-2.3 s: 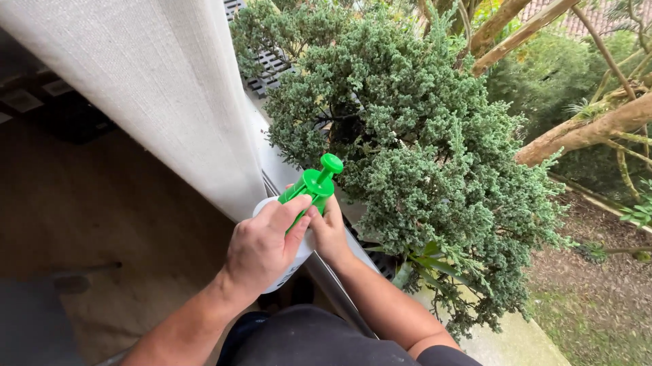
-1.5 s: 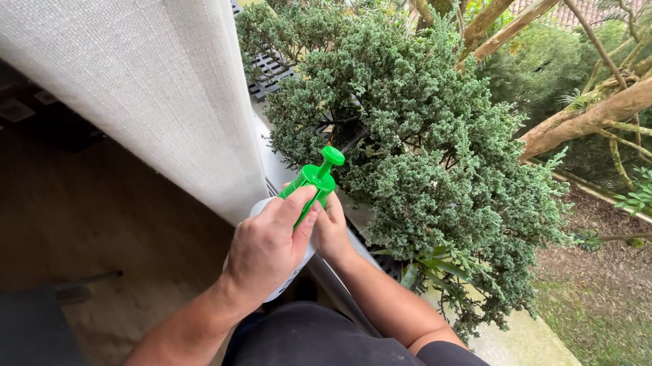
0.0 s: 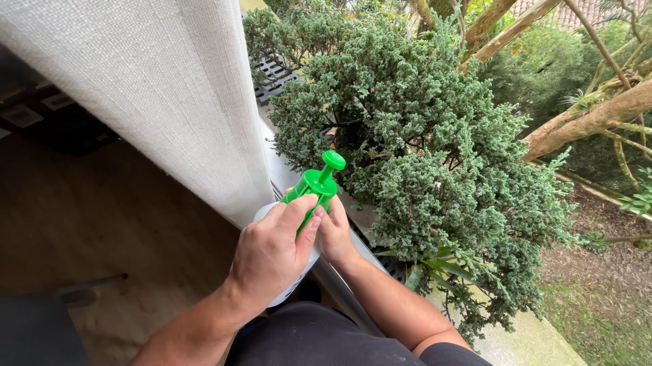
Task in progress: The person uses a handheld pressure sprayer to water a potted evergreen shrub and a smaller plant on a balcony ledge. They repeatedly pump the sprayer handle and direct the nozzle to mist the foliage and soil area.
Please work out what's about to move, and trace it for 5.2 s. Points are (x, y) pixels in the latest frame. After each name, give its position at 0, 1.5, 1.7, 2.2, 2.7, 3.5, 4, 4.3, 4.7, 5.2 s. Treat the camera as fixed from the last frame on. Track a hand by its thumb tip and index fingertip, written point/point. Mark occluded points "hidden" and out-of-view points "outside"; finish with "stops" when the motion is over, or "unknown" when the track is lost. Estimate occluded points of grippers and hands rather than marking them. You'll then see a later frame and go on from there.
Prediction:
green and white pressure sprayer: (296, 222) (292, 236) (291, 234) (297, 234) (299, 244) (300, 257) (314, 257) (323, 257) (325, 257) (327, 249)
left hand: (316, 217)/(312, 199) (311, 231)/(302, 217) (311, 232)/(304, 218) (319, 235)/(313, 215) (319, 245)/(312, 217) (314, 248)/(314, 220) (332, 244)/(331, 217) (339, 244)/(336, 218) (339, 246)/(336, 219) (344, 249)/(337, 226)
right hand: (317, 208)/(303, 187) (311, 222)/(296, 201) (311, 220)/(295, 198) (315, 221)/(297, 195) (316, 231)/(301, 205) (299, 243)/(286, 222) (316, 239)/(299, 221) (323, 239)/(306, 222) (324, 240)/(305, 223) (339, 238)/(324, 211)

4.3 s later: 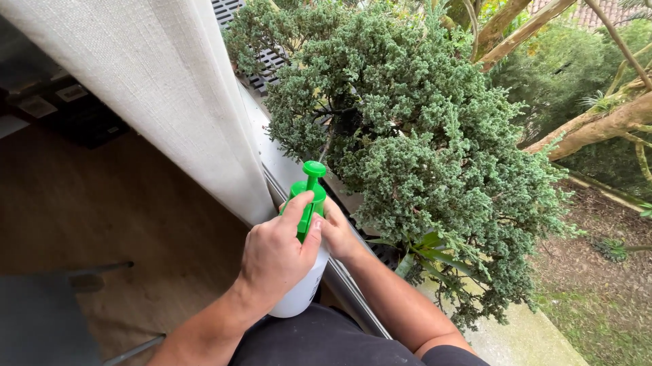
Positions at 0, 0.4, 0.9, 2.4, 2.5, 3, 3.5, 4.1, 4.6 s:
green and white pressure sprayer: (302, 232) (304, 232) (307, 225) (312, 223) (312, 224) (313, 223) (310, 226) (301, 229) (297, 237)
left hand: (317, 218)/(314, 193) (317, 220)/(314, 193) (322, 224)/(315, 200) (334, 221)/(329, 199) (334, 220)/(330, 199) (336, 220)/(332, 201) (333, 225)/(326, 204) (323, 230)/(315, 205) (317, 237)/(310, 210)
right hand: (303, 214)/(288, 199) (304, 215)/(287, 200) (319, 214)/(308, 189) (331, 205)/(316, 187) (331, 206)/(316, 187) (330, 205)/(317, 186) (327, 209)/(316, 196) (318, 215)/(310, 198) (308, 230)/(289, 210)

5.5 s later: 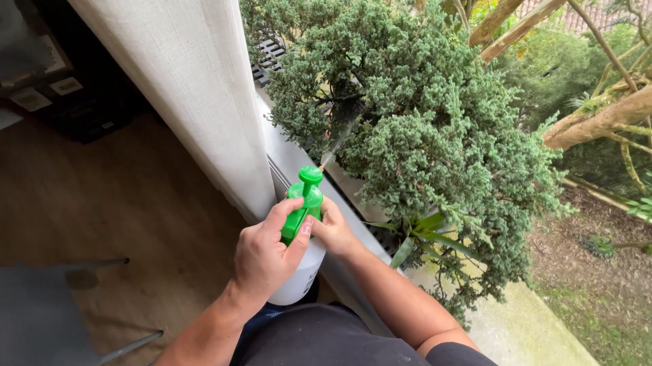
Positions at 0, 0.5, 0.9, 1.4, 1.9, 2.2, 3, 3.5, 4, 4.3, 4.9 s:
green and white pressure sprayer: (297, 229) (301, 279) (356, 318) (436, 353) (462, 349) (465, 349) (465, 353) (464, 357) (462, 358) (460, 358) (457, 361)
left hand: (303, 224)/(299, 203) (308, 278)/(307, 256) (369, 322)/(363, 296) (464, 359)/(459, 341) (492, 354)/(490, 336) (495, 352)/(491, 332) (499, 356)/(493, 335) (496, 356)/(489, 336) (493, 358)/(485, 338) (488, 361)/(480, 342) (484, 364)/(479, 340)
right hand: (296, 215)/(290, 203) (297, 269)/(290, 245) (373, 316)/(344, 281) (463, 354)/(414, 311) (486, 345)/(437, 308) (492, 343)/(440, 308) (490, 344)/(440, 308) (492, 349)/(440, 313) (491, 350)/(438, 315) (486, 353)/(433, 316) (483, 356)/(431, 318)

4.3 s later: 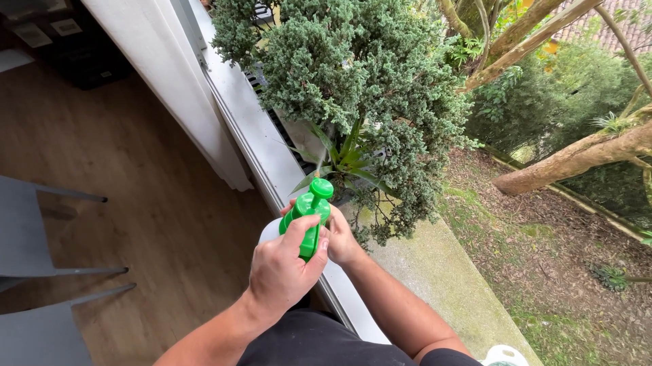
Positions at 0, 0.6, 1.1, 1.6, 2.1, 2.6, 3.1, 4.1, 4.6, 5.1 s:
green and white pressure sprayer: (298, 235) (295, 236) (311, 234) (318, 235) (317, 237) (308, 236) (293, 232) (267, 232) (276, 227) (288, 229)
left hand: (323, 239)/(317, 220) (318, 241)/(314, 216) (344, 240)/(340, 214) (354, 241)/(351, 215) (352, 242)/(349, 216) (342, 239)/(338, 215) (323, 237)/(322, 212) (296, 238)/(297, 215) (307, 235)/(307, 213) (313, 236)/(309, 214)
right hand: (320, 230)/(293, 205) (316, 231)/(290, 206) (335, 221)/(312, 202) (348, 224)/(320, 205) (344, 225)/(321, 207) (330, 224)/(309, 209) (317, 222)/(301, 204) (289, 224)/(277, 204) (299, 222)/(284, 199) (311, 227)/(294, 191)

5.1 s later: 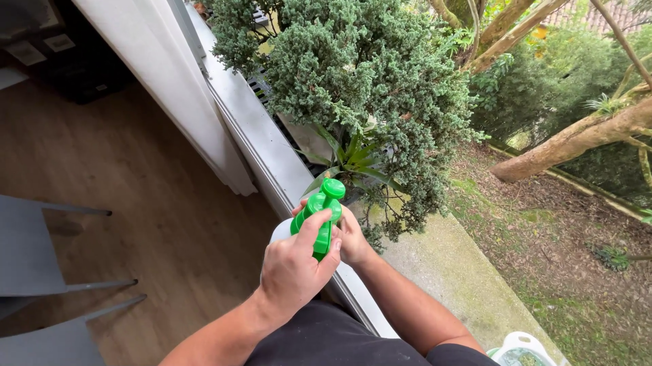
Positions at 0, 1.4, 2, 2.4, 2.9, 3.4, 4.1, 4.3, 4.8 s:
green and white pressure sprayer: (309, 232) (308, 240) (316, 244) (305, 239) (278, 234) (227, 196) (164, 159) (163, 155) (183, 159)
left hand: (334, 237)/(329, 216) (332, 248)/(325, 230) (341, 250)/(338, 230) (329, 248)/(323, 228) (294, 239)/(289, 223) (239, 208)/(237, 190) (173, 170)/(175, 152) (149, 151)/(169, 142) (172, 137)/(188, 125)
right hand: (332, 229)/(310, 194) (330, 237)/(301, 215) (339, 242)/(311, 217) (325, 238)/(299, 214) (291, 231)/(270, 210) (234, 196)/(227, 177) (164, 154)/(179, 141) (165, 155)/(184, 138) (190, 159)/(200, 144)

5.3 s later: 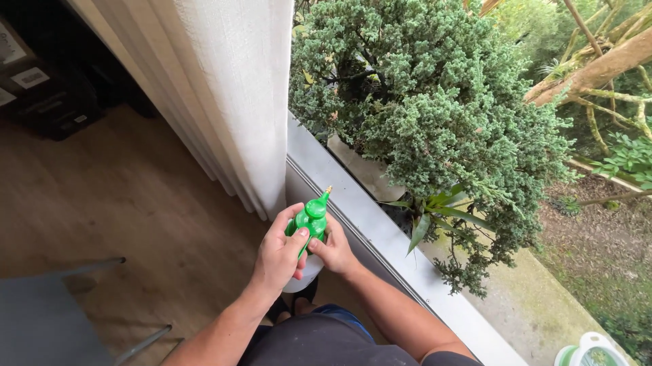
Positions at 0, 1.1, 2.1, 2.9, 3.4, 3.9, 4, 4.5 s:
green and white pressure sprayer: (306, 240) (307, 242) (312, 230) (324, 210) (306, 181) (308, 160) (309, 155) (325, 161)
left hand: (303, 231)/(303, 207) (302, 243)/(300, 211) (315, 233)/(304, 197) (337, 216)/(332, 196) (320, 195)/(318, 178) (326, 174)/(325, 156) (330, 169)/(328, 149) (346, 168)/(344, 151)
right hand: (306, 241)/(301, 216) (311, 242)/(304, 219) (322, 228)/(309, 208) (344, 198)/(319, 179) (328, 176)/(311, 156) (328, 165)/(311, 137) (330, 162)/(311, 135) (346, 158)/(322, 138)

